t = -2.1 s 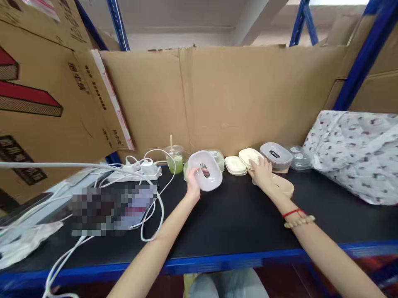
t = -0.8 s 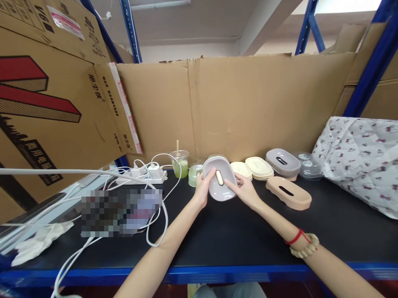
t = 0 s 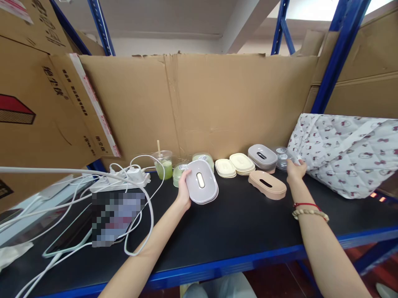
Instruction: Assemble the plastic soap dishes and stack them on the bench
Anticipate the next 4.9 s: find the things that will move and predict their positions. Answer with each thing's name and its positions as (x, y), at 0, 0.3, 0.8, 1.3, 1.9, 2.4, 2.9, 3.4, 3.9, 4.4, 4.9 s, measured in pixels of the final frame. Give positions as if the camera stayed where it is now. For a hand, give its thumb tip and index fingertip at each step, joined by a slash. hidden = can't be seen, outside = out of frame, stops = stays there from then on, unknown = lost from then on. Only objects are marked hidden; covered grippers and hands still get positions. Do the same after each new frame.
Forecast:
lilac soap dish base: (201, 182) (202, 182) (204, 183) (210, 179) (201, 173) (209, 178) (208, 178) (209, 166) (183, 165) (182, 168) (183, 164)
clear soap dish lid: (283, 156) (283, 155) (286, 153) (287, 147) (199, 168) (209, 178) (208, 178) (210, 164) (183, 162) (182, 164) (182, 160)
left hand: (190, 170)/(192, 170) (192, 170)/(193, 170) (193, 171)/(196, 171) (197, 169)/(203, 169) (198, 163)/(200, 163) (215, 177)/(205, 166) (209, 170)/(202, 165) (218, 181)/(204, 163) (182, 159)/(183, 166) (184, 165)/(180, 170) (189, 169)/(184, 164)

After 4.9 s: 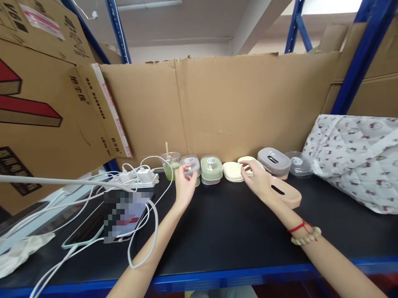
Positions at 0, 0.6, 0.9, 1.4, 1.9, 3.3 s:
lilac soap dish base: (274, 160) (274, 159) (262, 149) (210, 173) (207, 177) (213, 182)
cream soap dish tray: (248, 163) (248, 163) (248, 163) (248, 163) (251, 165) (213, 181)
left hand: (196, 172)/(192, 167) (211, 179)/(210, 180) (217, 175)/(215, 175) (204, 175)/(201, 172) (194, 170)/(205, 169) (213, 172)/(210, 171)
right hand: (243, 168)/(238, 165) (273, 166)/(267, 163) (261, 160)/(256, 156) (228, 178)/(221, 174) (244, 173)/(244, 168) (219, 183)/(217, 181)

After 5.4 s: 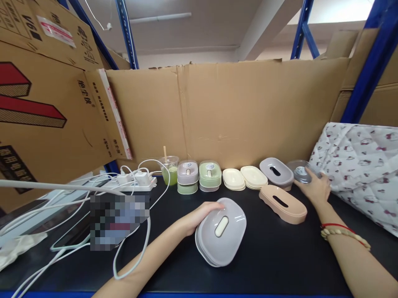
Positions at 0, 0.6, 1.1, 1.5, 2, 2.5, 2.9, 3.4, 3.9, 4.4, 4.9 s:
lilac soap dish base: (221, 231) (214, 188) (212, 191) (219, 203) (218, 206) (218, 202) (219, 201) (221, 203) (221, 207) (222, 209) (226, 203)
cream soap dish tray: (221, 226) (215, 186) hidden hidden hidden hidden hidden hidden hidden hidden hidden
clear soap dish lid: (300, 172) (233, 175) (215, 190) (219, 204) (219, 207) (219, 201) (220, 200) (221, 205) (222, 208) (223, 211) (227, 204)
left hand: (228, 205)/(225, 213) (211, 180)/(208, 174) (215, 189)/(207, 173) (224, 199)/(212, 181) (224, 198)/(211, 181) (202, 178)/(216, 182) (211, 181)/(213, 180) (223, 204)/(215, 180) (224, 205)/(214, 180) (220, 197)/(214, 181) (231, 208)/(215, 178)
right hand: (291, 174)/(301, 168) (231, 188)/(239, 166) (224, 196)/(227, 172) (220, 202)/(222, 187) (220, 198)/(220, 189) (216, 216)/(219, 177) (216, 216)/(219, 176) (224, 202)/(225, 181) (225, 204)/(225, 192) (224, 197)/(222, 191) (233, 189)/(228, 183)

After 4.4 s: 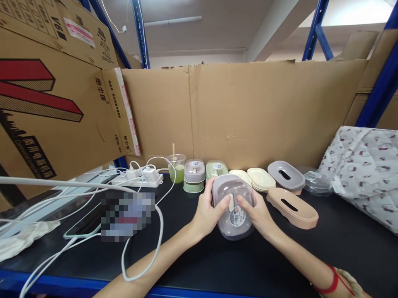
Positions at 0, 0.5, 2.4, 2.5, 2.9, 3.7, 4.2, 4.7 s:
lilac soap dish base: (233, 206) (237, 201) (231, 208) (230, 205) (220, 211) (185, 207) stops
clear soap dish lid: (234, 208) (239, 202) (232, 202) (230, 198) (221, 204) (186, 200) stops
lilac soap dish base: (286, 175) (286, 175) (286, 175) (286, 175) (286, 175) (286, 173) (279, 160) (223, 186)
left hand: (230, 196)/(222, 180) (241, 207)/(224, 176) (219, 178)/(222, 185) (216, 175)/(221, 184) (217, 186)/(219, 184) (214, 197)/(219, 202) (231, 194)/(230, 191) (216, 177)/(214, 183)
right hand: (233, 195)/(230, 190) (243, 188)/(237, 182) unknown

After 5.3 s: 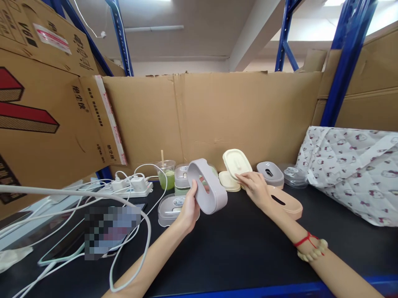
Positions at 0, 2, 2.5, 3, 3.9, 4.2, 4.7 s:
lilac soap dish base: (206, 187) (231, 226) (231, 204) (218, 191) (221, 194) (219, 194) (222, 205)
cream soap dish tray: (237, 165) (228, 221) (229, 200) (218, 188) (219, 191) (218, 190) (222, 202)
clear soap dish lid: (295, 175) hidden (291, 174) (259, 153) (222, 192) (222, 191) (222, 198)
left hand: (195, 177)/(206, 177) (223, 196)/(226, 204) (224, 199)/(215, 180) (209, 183)/(206, 177) (213, 187)/(206, 175) (212, 186)/(209, 179) (203, 186)/(205, 182)

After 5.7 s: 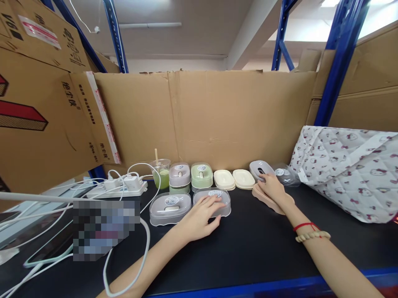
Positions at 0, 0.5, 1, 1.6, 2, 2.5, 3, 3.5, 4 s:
lilac soap dish base: (262, 171) (262, 172) (261, 171) (263, 166) (264, 170) (247, 156) (202, 192) (198, 188) (196, 184)
cream soap dish tray: (243, 177) (243, 177) (243, 177) (243, 177) (243, 177) (243, 177) (241, 178) (242, 172) (209, 174)
left hand: (219, 217)/(232, 210) (218, 215)/(227, 207) (220, 216)/(228, 209) (218, 216)/(227, 210) (218, 217)/(227, 211) (217, 200)/(215, 184) (200, 179)/(198, 181) (188, 174)/(196, 181) (186, 177)/(198, 177)
right hand: (259, 180)/(255, 178) (256, 179)/(262, 170) (254, 177)/(259, 175) (258, 172)/(261, 172) (263, 172)/(265, 174) (248, 169)/(250, 169) (235, 181)/(232, 177) (247, 180)/(237, 180) (221, 199)/(211, 203)

